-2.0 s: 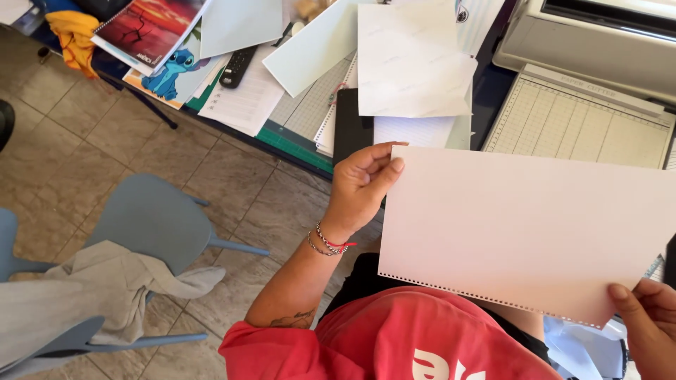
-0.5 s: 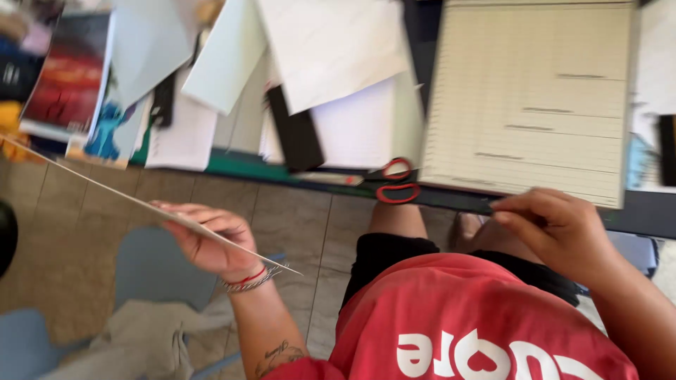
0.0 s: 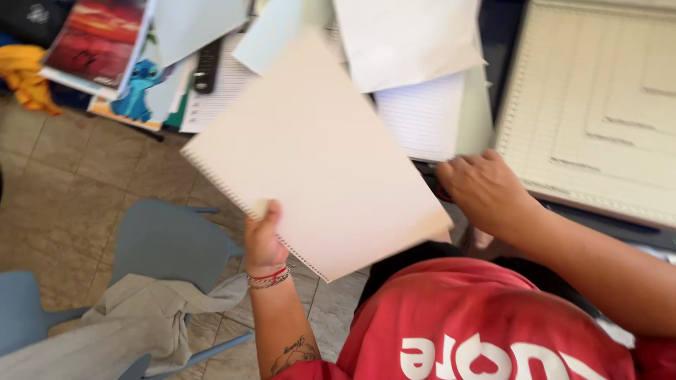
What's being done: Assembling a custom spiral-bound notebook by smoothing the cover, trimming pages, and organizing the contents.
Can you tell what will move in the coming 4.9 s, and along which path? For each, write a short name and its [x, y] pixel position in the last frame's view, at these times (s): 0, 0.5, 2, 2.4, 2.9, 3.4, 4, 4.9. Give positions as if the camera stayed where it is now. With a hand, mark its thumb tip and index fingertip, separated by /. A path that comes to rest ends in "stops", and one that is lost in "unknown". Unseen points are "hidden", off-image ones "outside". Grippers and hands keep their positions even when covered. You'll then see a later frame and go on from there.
white hole-punched cover sheet: [315, 164] [364, 191] [463, 186] [467, 186] [470, 185] [470, 184] [468, 183] [467, 180]
red and black scissors: [435, 182] [540, 214] outside outside outside outside outside outside
left hand: [272, 205]/[266, 186] [309, 209]/[310, 183] [387, 192]/[392, 158] [388, 191]/[395, 157] [390, 188]/[402, 155] [390, 187]/[401, 154] [387, 186]/[399, 154] [388, 181]/[403, 148]
right hand: [461, 186]/[451, 180] [568, 251]/[540, 199] outside/[660, 170] outside/[672, 167] outside outside outside outside

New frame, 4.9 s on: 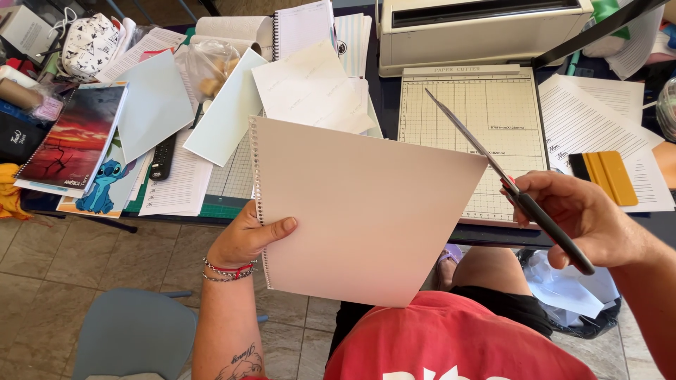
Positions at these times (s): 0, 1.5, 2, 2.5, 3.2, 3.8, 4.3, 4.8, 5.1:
white hole-punched cover sheet: [357, 211] [313, 140] [325, 160] [331, 158] [338, 163] [283, 163] [213, 199] [241, 199] [244, 196]
red and black scissors: [509, 184] [528, 172] [481, 212] [484, 201] [489, 196] [475, 194] [367, 128] [359, 141] [358, 142]
left hand: [293, 221]/[304, 195] [266, 186]/[259, 161] [278, 194]/[278, 176] [284, 203]/[282, 185] [291, 212]/[289, 194] [235, 209]/[245, 188] [186, 250]/[193, 228] [203, 244]/[211, 224] [208, 247]/[212, 227]
right hand: [563, 262]/[513, 186] [550, 247]/[502, 189] [510, 293]/[462, 227] [502, 280]/[464, 217] [496, 278]/[466, 213] [472, 249]/[469, 210] [363, 148]/[384, 140] [355, 171]/[374, 153] [340, 151]/[333, 160]

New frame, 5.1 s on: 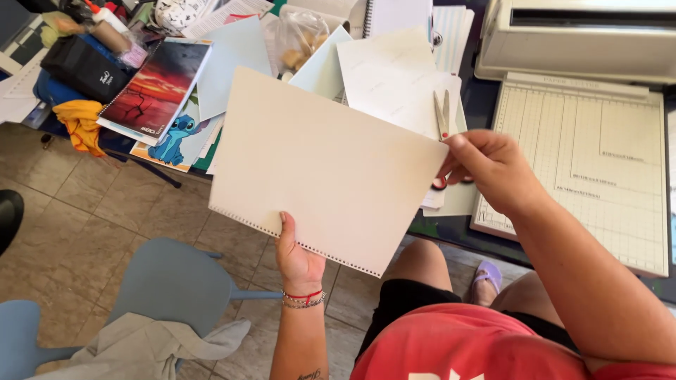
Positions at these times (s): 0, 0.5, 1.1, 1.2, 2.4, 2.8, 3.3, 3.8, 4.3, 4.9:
white hole-punched cover sheet: [322, 169] [259, 201] [264, 202] [273, 189] [533, 151] [547, 163] [562, 174] [578, 186] [567, 187] [584, 184]
white adhesive backing paper: [393, 81] [393, 81] [547, 190] [568, 305] [651, 375] [644, 364] [637, 352] [630, 341] [623, 334] [623, 334]
left hand: [281, 212]/[285, 194] [236, 242]/[242, 222] [243, 242]/[252, 219] [252, 233]/[265, 210] [485, 174]/[461, 154] unknown
right hand: [448, 140]/[434, 148] [426, 155]/[421, 129] [564, 152]/[573, 146] [578, 297]/[577, 254] outside [626, 320]/[639, 321] [630, 314]/[657, 294] [636, 347]/[635, 322] [615, 360]/[616, 354] outside

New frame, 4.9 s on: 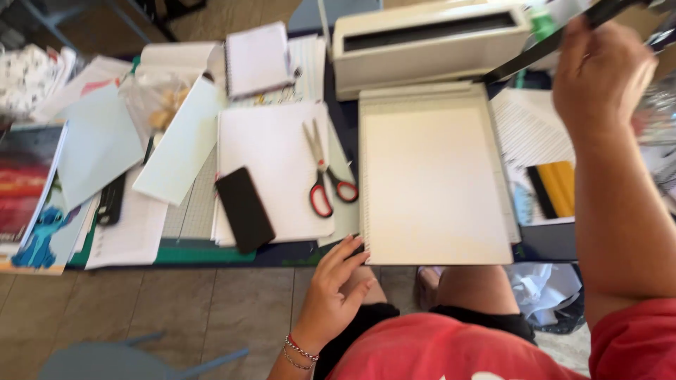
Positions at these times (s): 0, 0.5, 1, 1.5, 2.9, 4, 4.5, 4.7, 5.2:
white hole-punched cover sheet: [433, 182] [433, 182] [433, 182] [425, 172] [436, 159] stops
red and black scissors: [322, 167] [322, 167] [322, 167] [322, 167] [322, 167] [322, 167] [322, 167] [314, 150] [332, 132]
black smartphone: [244, 209] [244, 209] [244, 209] [244, 209] [244, 209] [180, 212] [176, 218] stops
left hand: [370, 277]/[369, 252] [369, 274]/[364, 251] [372, 249]/[393, 235] [381, 251]/[390, 237] [359, 241]/[338, 207] [199, 225]/[153, 206] [191, 210]/[183, 194] [228, 200]/[208, 184] [247, 207]/[220, 180]

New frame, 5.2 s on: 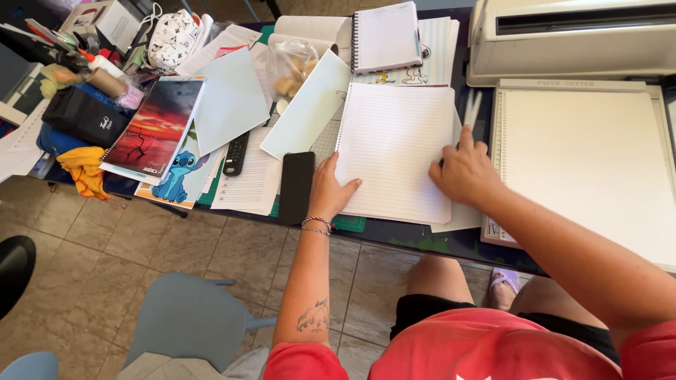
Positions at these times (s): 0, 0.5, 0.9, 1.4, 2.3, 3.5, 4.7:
red and black scissors: [468, 121] [465, 141] stops
stack of lined notebook pages: [395, 151] [392, 151] [390, 157] [380, 168] [371, 176] [363, 161] [372, 155]
left hand: [359, 184]/[336, 154] [359, 176]/[345, 161] [357, 184]/[342, 172] [335, 194]/[328, 175] [326, 216]/[325, 195] [352, 215]/[336, 186] [346, 230]/[331, 198]
right hand: [434, 167]/[449, 155] [423, 180]/[435, 155] [435, 188]/[453, 167] [438, 186]/[452, 167] [412, 212]/[410, 162] [452, 261]/[426, 217] [452, 258]/[423, 231]

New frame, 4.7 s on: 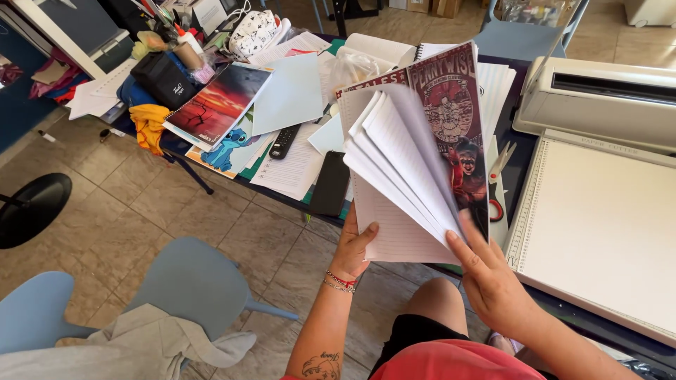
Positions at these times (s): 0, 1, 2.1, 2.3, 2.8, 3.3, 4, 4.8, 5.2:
stack of lined notebook pages: [414, 164] [431, 182] [440, 178] [443, 186] [442, 183] [433, 177] [442, 171] [439, 168] [432, 158]
left hand: [375, 224]/[368, 194] [385, 223]/[378, 196] [390, 200]/[387, 179] [394, 207]/[387, 185] [398, 207]/[389, 199] [388, 202]/[387, 195] [391, 202]/[393, 191] [450, 208]/[453, 198] [462, 187]/[464, 202]
right hand: [470, 269]/[450, 235] [490, 232]/[484, 183] [476, 214]/[463, 209] [470, 223]/[479, 218] [467, 230]/[487, 223] [466, 225]/[475, 215] [478, 211]/[484, 211] [467, 209]/[482, 189] [457, 206]/[467, 182]

